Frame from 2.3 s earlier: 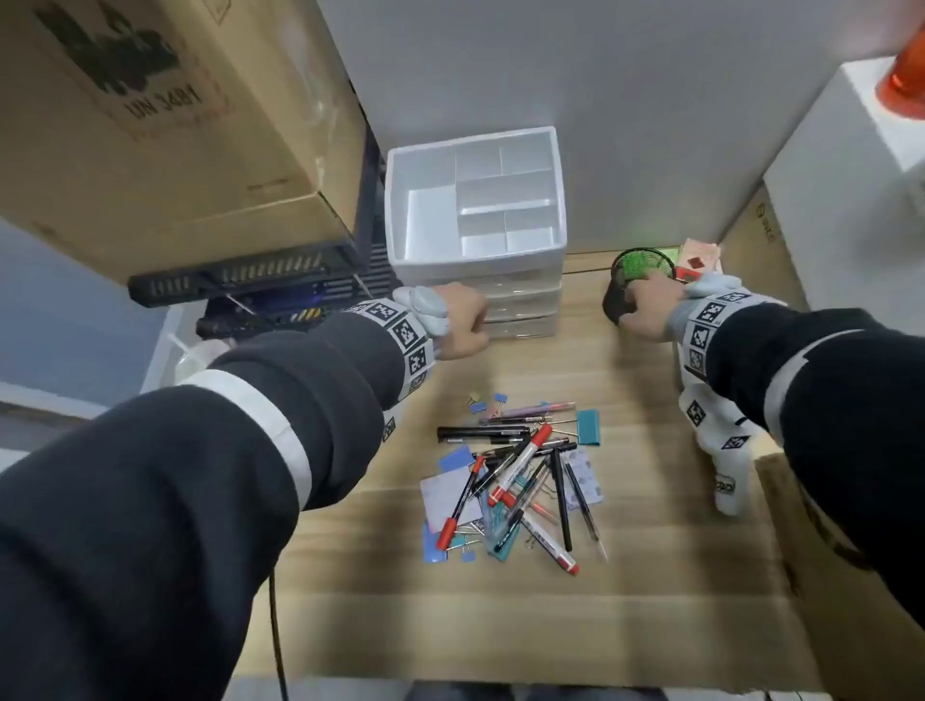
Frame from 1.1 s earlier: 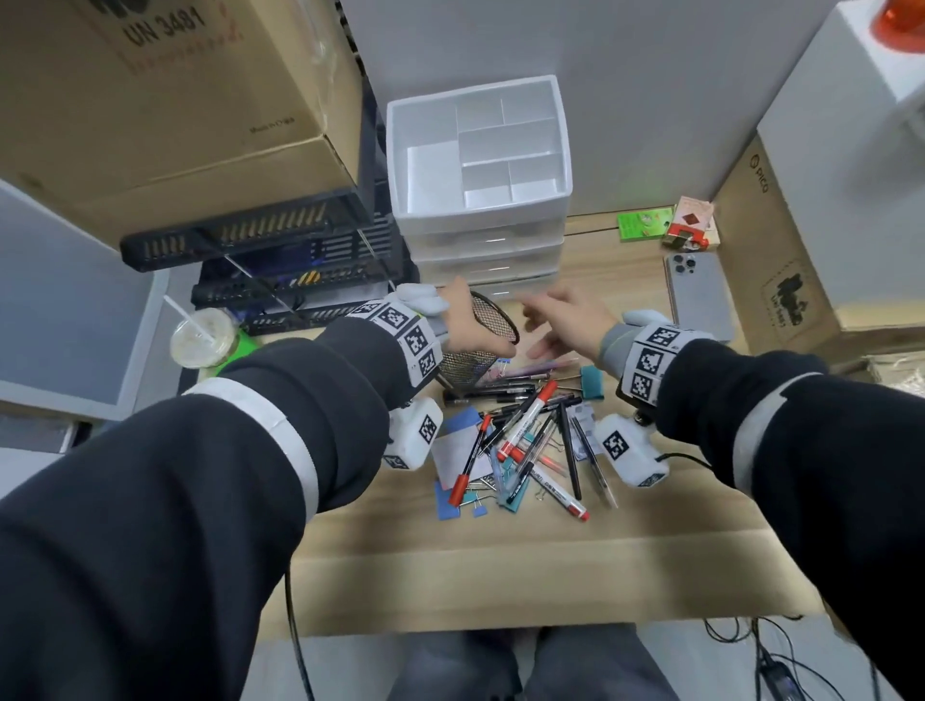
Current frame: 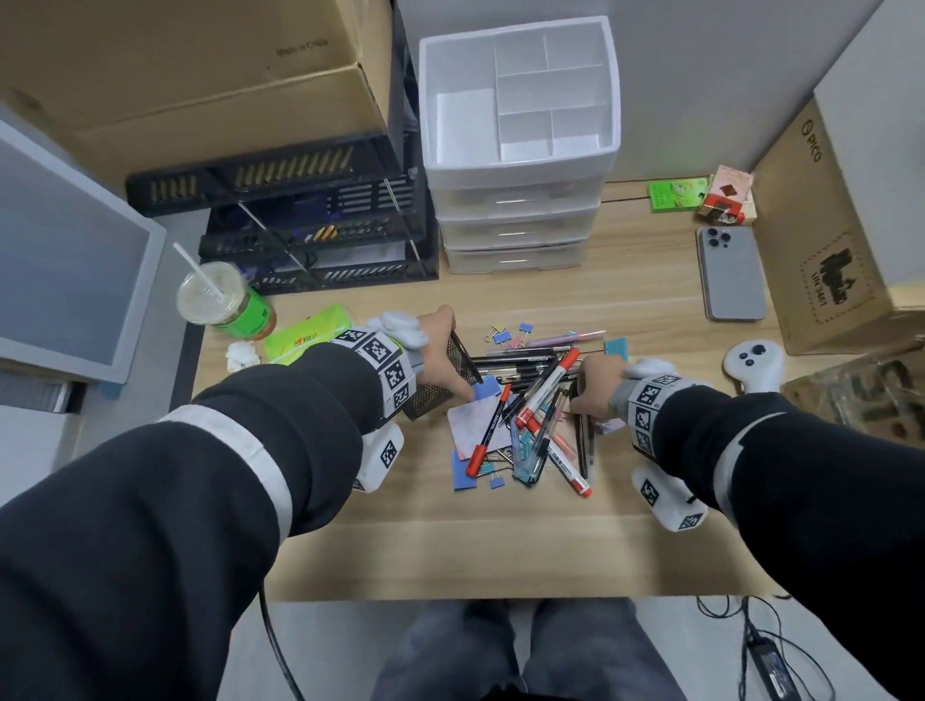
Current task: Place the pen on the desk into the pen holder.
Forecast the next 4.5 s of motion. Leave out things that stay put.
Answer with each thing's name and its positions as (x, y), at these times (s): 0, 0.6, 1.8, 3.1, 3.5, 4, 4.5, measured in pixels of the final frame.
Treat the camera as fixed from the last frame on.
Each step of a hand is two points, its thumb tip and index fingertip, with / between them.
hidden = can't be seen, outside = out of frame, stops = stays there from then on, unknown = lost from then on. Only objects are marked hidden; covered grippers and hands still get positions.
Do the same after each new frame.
black mesh pen holder: (438, 380) (429, 396) (443, 393) (484, 370) (477, 366) (445, 379) (437, 386)
bunch of thin black and clear pens: (575, 437) (567, 434) (580, 420) (511, 348) (510, 356) (472, 363) (464, 372)
left hand: (479, 402)/(446, 335) (467, 418)/(434, 353) (467, 423)/(452, 355) (504, 407)/(493, 336) (500, 403)/(489, 329) (466, 411)/(455, 343) (459, 418)/(446, 352)
right hand: (577, 403)/(587, 404) (561, 404)/(573, 404) (562, 388)/(574, 388) (489, 338)/(496, 337) (502, 347)/(512, 331) (542, 431)/(554, 417) (554, 429)/(556, 424)

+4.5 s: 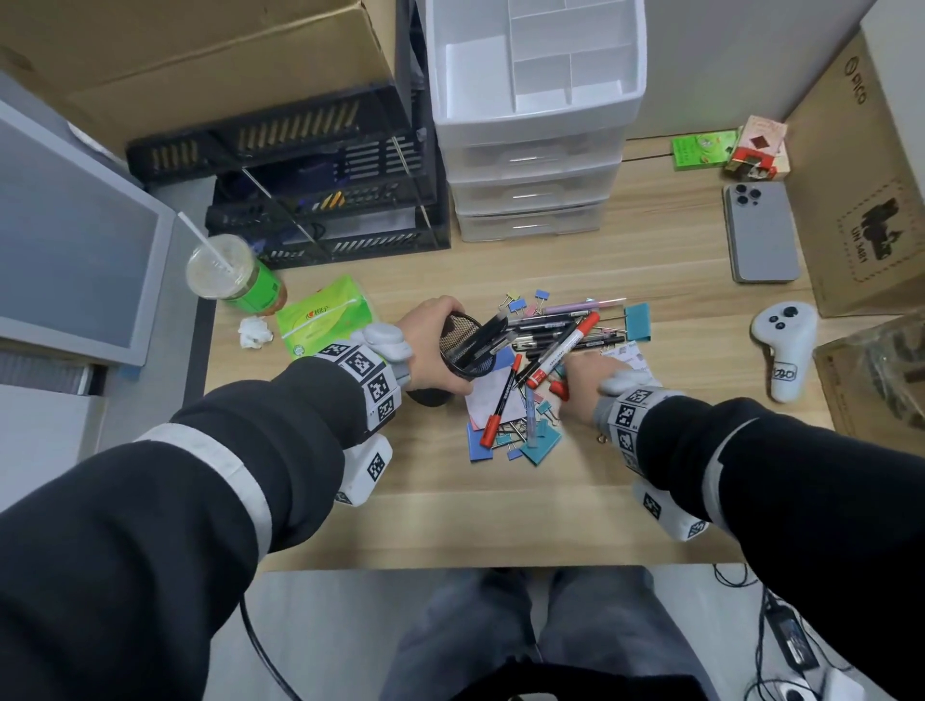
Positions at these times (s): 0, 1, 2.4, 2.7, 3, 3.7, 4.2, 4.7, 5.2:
black mesh pen holder: (452, 356) (449, 346) (467, 340) (480, 338) (488, 341) (492, 346) (489, 337) (468, 333) (460, 338)
bunch of red-capped white markers: (561, 369) (543, 321) (570, 188) (576, 231) (577, 240) (565, 274) (571, 276) (528, 263) (508, 253)
bunch of black pens: (543, 334) (543, 334) (543, 334) (543, 334) (543, 334) (543, 334) (543, 334) (543, 334) (541, 305)
left hand: (476, 388)/(461, 321) (473, 377)/(454, 310) (498, 372)/(471, 305) (507, 365)/(491, 299) (512, 373)/(507, 304) (520, 376)/(508, 307) (513, 370)/(502, 298) (488, 363)/(472, 296) (479, 366)/(464, 301)
right hand: (572, 399)/(575, 394) (543, 366)/(544, 370) (521, 207)/(529, 201) (507, 255)/(513, 249) (513, 259)/(525, 251) (502, 277)/(514, 254) (522, 271)/(509, 270) (585, 328)/(569, 308) (561, 354)/(545, 329)

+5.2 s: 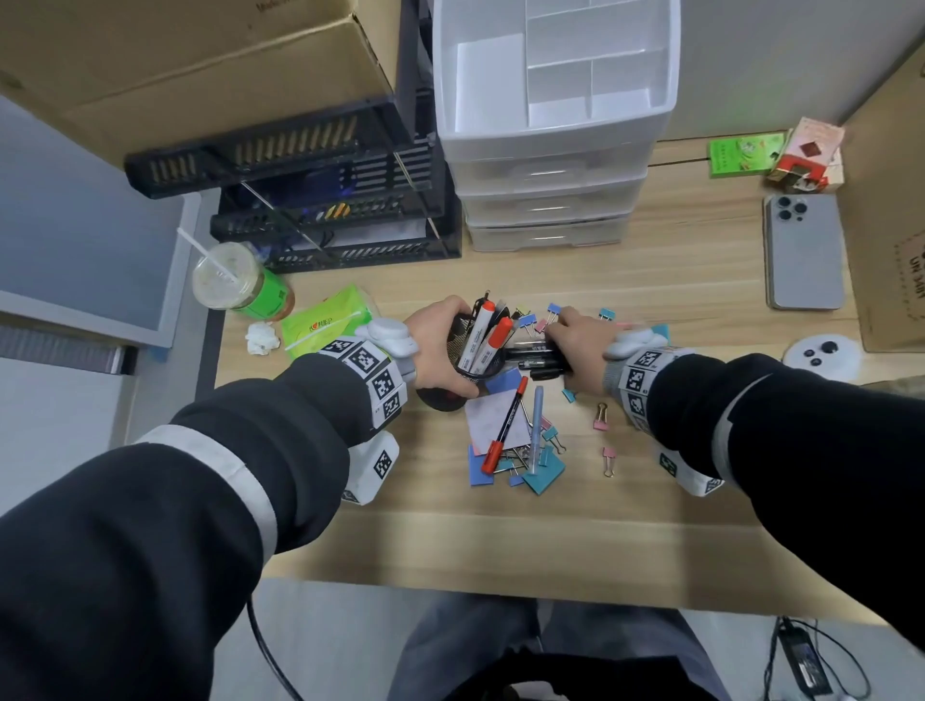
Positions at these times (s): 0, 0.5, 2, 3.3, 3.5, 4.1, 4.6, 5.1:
black mesh pen holder: (462, 361) (463, 355) (481, 370) (455, 362) (442, 374) (443, 364) (446, 358) (457, 350)
bunch of red-capped white markers: (484, 340) (486, 335) (509, 341) (479, 345) (466, 358) (469, 345) (470, 339) (484, 331)
bunch of black pens: (538, 357) (538, 354) (559, 291) (462, 355) (445, 367) (439, 350) (453, 330) (473, 315)
bunch of slim red, blue and pink pens: (506, 425) (506, 425) (506, 425) (526, 435) (528, 437) (587, 406) hidden hidden
left hand: (480, 394)/(469, 321) (481, 389)/(469, 316) (506, 404)/(486, 321) (472, 401)/(453, 335) (456, 408)/(439, 345) (458, 401)/(444, 332) (460, 394)/(445, 330) (472, 386)/(456, 324)
right hand: (571, 378)/(555, 349) (574, 368)/(567, 361) (502, 298)/(515, 293) (533, 399)/(555, 408) (512, 418)/(541, 408) (553, 350)/(565, 351) (553, 355)/(563, 356) (568, 357)/(552, 344)

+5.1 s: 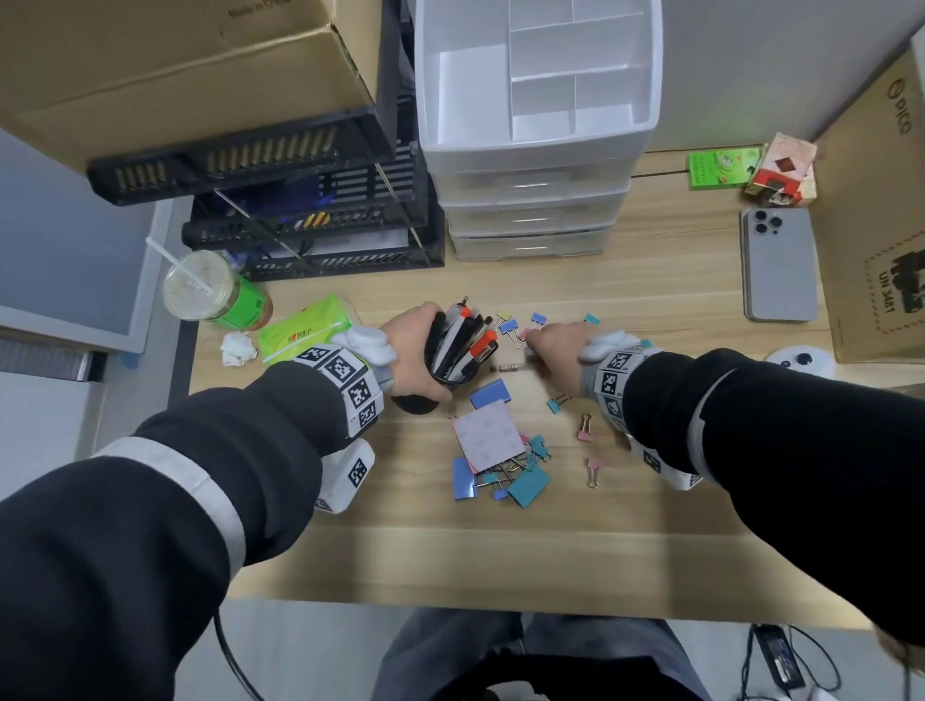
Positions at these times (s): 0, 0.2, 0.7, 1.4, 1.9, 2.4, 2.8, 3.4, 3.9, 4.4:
black mesh pen holder: (441, 363) (444, 361) (443, 364) (464, 359) (478, 371) (479, 367) (479, 374) (513, 368) (547, 367) (674, 235)
bunch of red-capped white markers: (468, 344) (470, 342) (469, 346) (492, 340) (506, 349) (514, 346) (511, 360) (556, 341) (580, 342) (717, 202)
bunch of black pens: (457, 337) (459, 335) (459, 338) (481, 333) (487, 336) (487, 337) (489, 348) (541, 335) (563, 332) (699, 194)
bunch of slim red, blue and pink pens: hidden hidden hidden (536, 273) (527, 276) (499, 330) (497, 356) (533, 332) (561, 331) (718, 185)
left hand: (456, 400)/(440, 336) (459, 399)/(441, 336) (458, 403)/(440, 336) (484, 399)/(461, 333) (511, 401)/(484, 338) (505, 401)/(486, 328) (507, 413)/(487, 340) (538, 405)/(524, 339) (540, 389)/(545, 307) (517, 336)/(503, 317)
right hand: (552, 368)/(536, 354) (561, 352)/(561, 346) (560, 334)/(575, 334) (540, 224)/(534, 229) (489, 215)/(515, 246) (481, 267)/(478, 267) (493, 302)/(491, 268) (521, 409)/(522, 355) (548, 399)/(549, 333) (659, 254)/(711, 194)

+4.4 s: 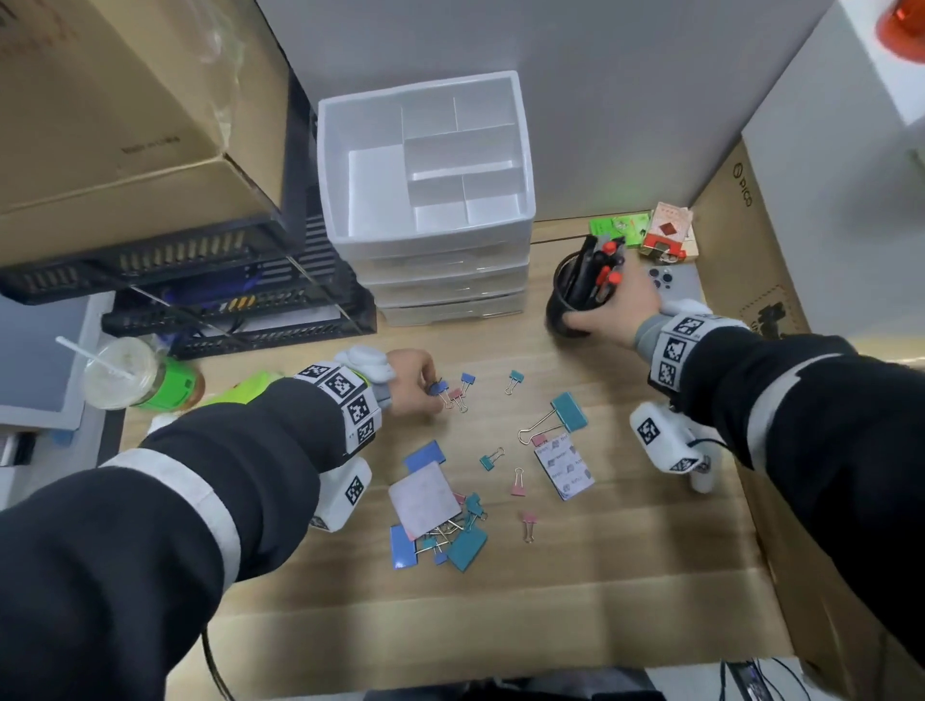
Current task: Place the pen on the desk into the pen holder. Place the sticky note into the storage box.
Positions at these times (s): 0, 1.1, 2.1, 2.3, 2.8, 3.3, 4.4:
black mesh pen holder: (577, 298) (559, 272) stops
bunch of red-capped white markers: (604, 272) (543, 251) stops
bunch of black pens: (590, 264) (557, 237) stops
bunch of slim red, blue and pink pens: (603, 257) (573, 231) stops
pale pink sticky note pad: (423, 500) (423, 500) (428, 478) (421, 467) (429, 450) (433, 426) (371, 192)
white patterned sticky note pad: (564, 467) (564, 467) (574, 480) (576, 481) (564, 483) (443, 410) (376, 182)
left hand: (442, 401)/(430, 382) (419, 453)/(410, 435) (412, 482)/(408, 469) (405, 468)/(413, 463) (419, 432)/(425, 438) (421, 403)/(436, 411) (370, 290)/(361, 246)
right hand: (563, 317)/(603, 262) (554, 337)/(555, 321) (568, 478)/(542, 461) (563, 472)/(544, 456) (555, 474)/(560, 461) (447, 393)/(440, 385) (389, 164)/(366, 152)

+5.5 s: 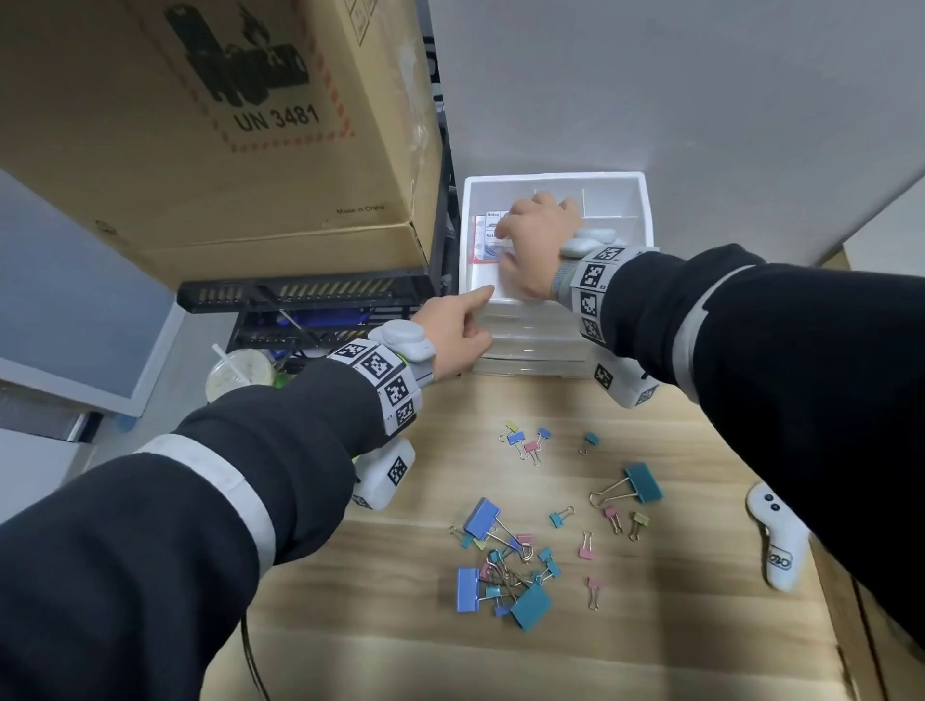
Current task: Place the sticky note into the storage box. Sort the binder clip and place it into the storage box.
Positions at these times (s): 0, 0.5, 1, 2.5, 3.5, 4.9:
large blue binder clip: (481, 519) (481, 519) (485, 522) (537, 515) (506, 491) hidden
large blue binder clip: (467, 590) (467, 590) (467, 590) (469, 591) (480, 514) (479, 496)
left hand: (481, 331)/(491, 281) (466, 440)/(474, 413) (474, 530)/(500, 486) (462, 629)/(474, 562) (485, 537)/(479, 509) (469, 515)/(468, 521)
right hand: (505, 248)/(500, 241) (599, 331)/(597, 323) (645, 475)/(625, 456) (562, 508)/(566, 525) (519, 536)/(519, 488) (660, 495)/(644, 470)

